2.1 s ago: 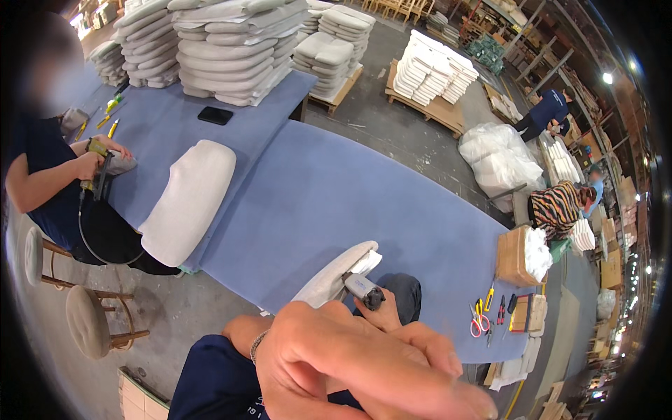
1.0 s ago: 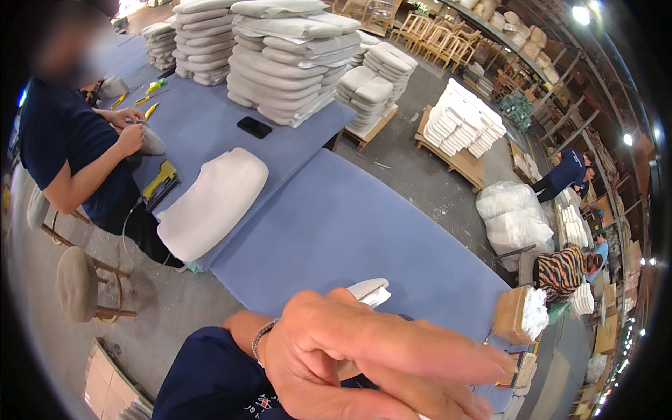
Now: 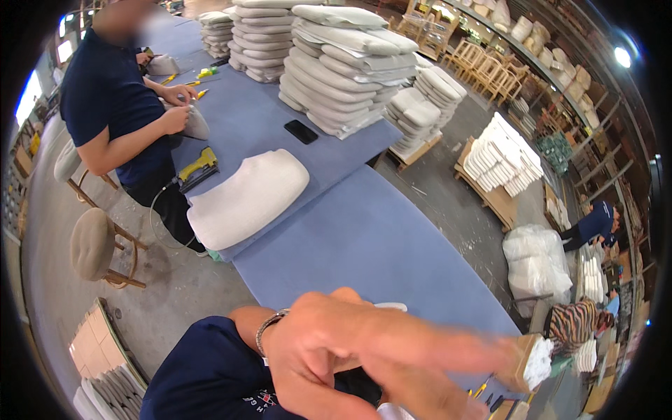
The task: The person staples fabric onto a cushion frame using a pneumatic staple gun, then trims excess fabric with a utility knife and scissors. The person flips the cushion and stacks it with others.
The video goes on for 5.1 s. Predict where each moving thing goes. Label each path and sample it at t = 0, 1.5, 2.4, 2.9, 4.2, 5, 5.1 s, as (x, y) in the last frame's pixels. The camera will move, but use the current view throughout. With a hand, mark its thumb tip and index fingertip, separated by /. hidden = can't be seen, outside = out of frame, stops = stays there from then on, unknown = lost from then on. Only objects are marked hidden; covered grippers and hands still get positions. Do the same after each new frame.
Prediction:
light grey fabric-covered cushion: (388, 307) (388, 307) (388, 307) (388, 307) (339, 348) (336, 336) (336, 336)
left hand: outside/(469, 359) (316, 307)/(317, 289) (317, 306)/(319, 287) (316, 306)/(317, 287) (354, 311)/(355, 309) (343, 312)/(343, 306) (342, 311)/(342, 306)

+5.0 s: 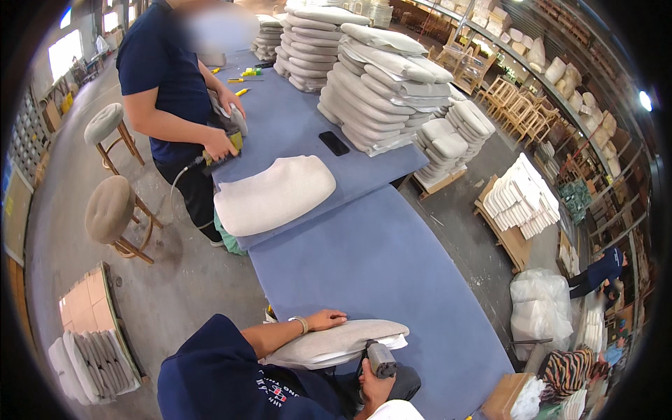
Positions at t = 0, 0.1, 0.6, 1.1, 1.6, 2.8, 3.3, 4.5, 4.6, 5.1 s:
silver pneumatic staple gun: (380, 359) (379, 359) (381, 359) (380, 360) (368, 357) (370, 355) (370, 355) (368, 363) (371, 361) (367, 367)
left hand: (345, 321)/(346, 317) (344, 320)/(345, 316) (344, 317)/(345, 315) (343, 316)/(344, 314) (334, 318)/(334, 315) (334, 320)/(336, 316) (336, 319)/(337, 312) (343, 350)/(352, 321) stops

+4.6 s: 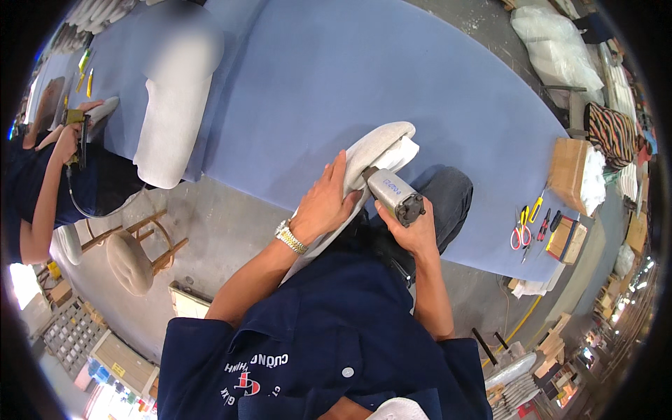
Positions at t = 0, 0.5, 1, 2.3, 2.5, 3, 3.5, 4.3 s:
silver pneumatic staple gun: (395, 195) (393, 209) (392, 216) (386, 219) (384, 216) (383, 216) (381, 226) (377, 228)
light grey fabric-covered cushion: (353, 190) (352, 186) (348, 187) (350, 189) (343, 201) (348, 189) stops
left hand: (355, 195)/(339, 153) (352, 199)/(338, 159) (351, 200)/(339, 159) (352, 202)/(346, 159) (344, 190)/(341, 153) (346, 209)/(330, 168) (345, 214)/(329, 172) (343, 215)/(329, 172)
right hand: (377, 208)/(384, 195) (381, 217)/(385, 200) (380, 223)/(384, 208) (375, 231)/(378, 211) (374, 230)/(378, 210) (373, 229)/(376, 210) (370, 238)/(374, 218) (366, 240)/(370, 221)

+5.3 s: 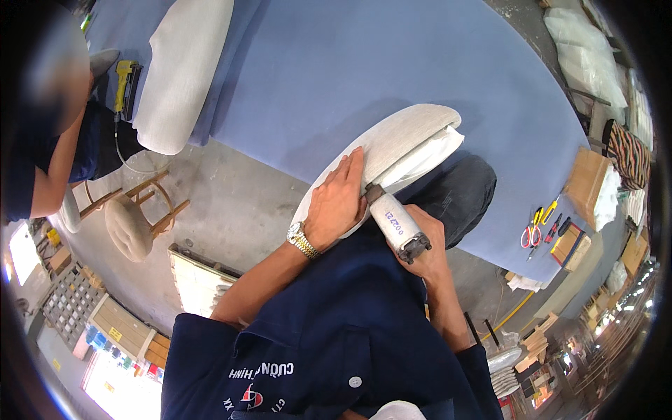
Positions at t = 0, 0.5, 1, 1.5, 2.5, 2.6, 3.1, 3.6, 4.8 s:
silver pneumatic staple gun: (397, 224) (393, 229) (394, 205) (427, 185) (436, 167) (434, 167) (431, 167) stops
light grey fabric-covered cushion: (374, 168) (376, 168) (377, 159) (395, 154) (388, 163) stops
left hand: (357, 196)/(357, 147) (362, 192)/(357, 148) (364, 180)/(368, 139) (391, 161)/(402, 121) (399, 156)/(404, 122) (384, 134)/(386, 116) (361, 127)/(357, 119) (342, 111)/(345, 119) (339, 107)/(343, 117)
right hand: (387, 239)/(392, 211) (383, 241)/(387, 217) (385, 220)/(392, 198) (410, 194)/(419, 179) (422, 177)/(430, 167) (427, 177)/(432, 167) (422, 173)/(421, 165) (415, 178)/(425, 168) (413, 182)/(423, 170)

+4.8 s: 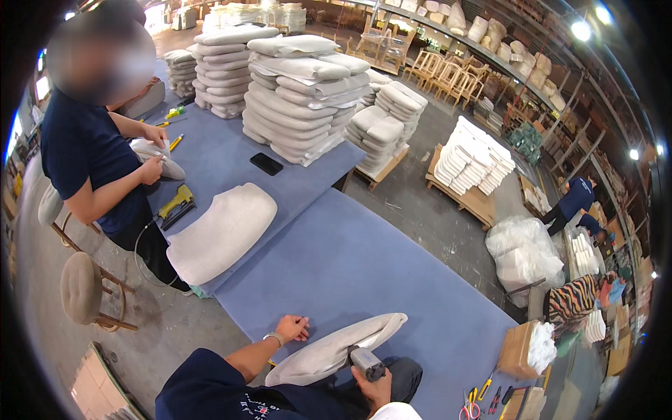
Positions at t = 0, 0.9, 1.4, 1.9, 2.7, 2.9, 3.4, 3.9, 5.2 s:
silver pneumatic staple gun: (366, 363) (373, 365) (370, 366) (369, 367) (356, 375) (361, 385) (364, 372) (363, 364) (363, 370)
right hand: (353, 369)/(362, 364) (359, 371)/(374, 365) (359, 374)/(367, 370) (355, 373)/(364, 369) (346, 386)/(352, 382) (350, 415)/(355, 410) (353, 374)/(360, 369) (353, 369)/(360, 362) (360, 379)/(357, 370)

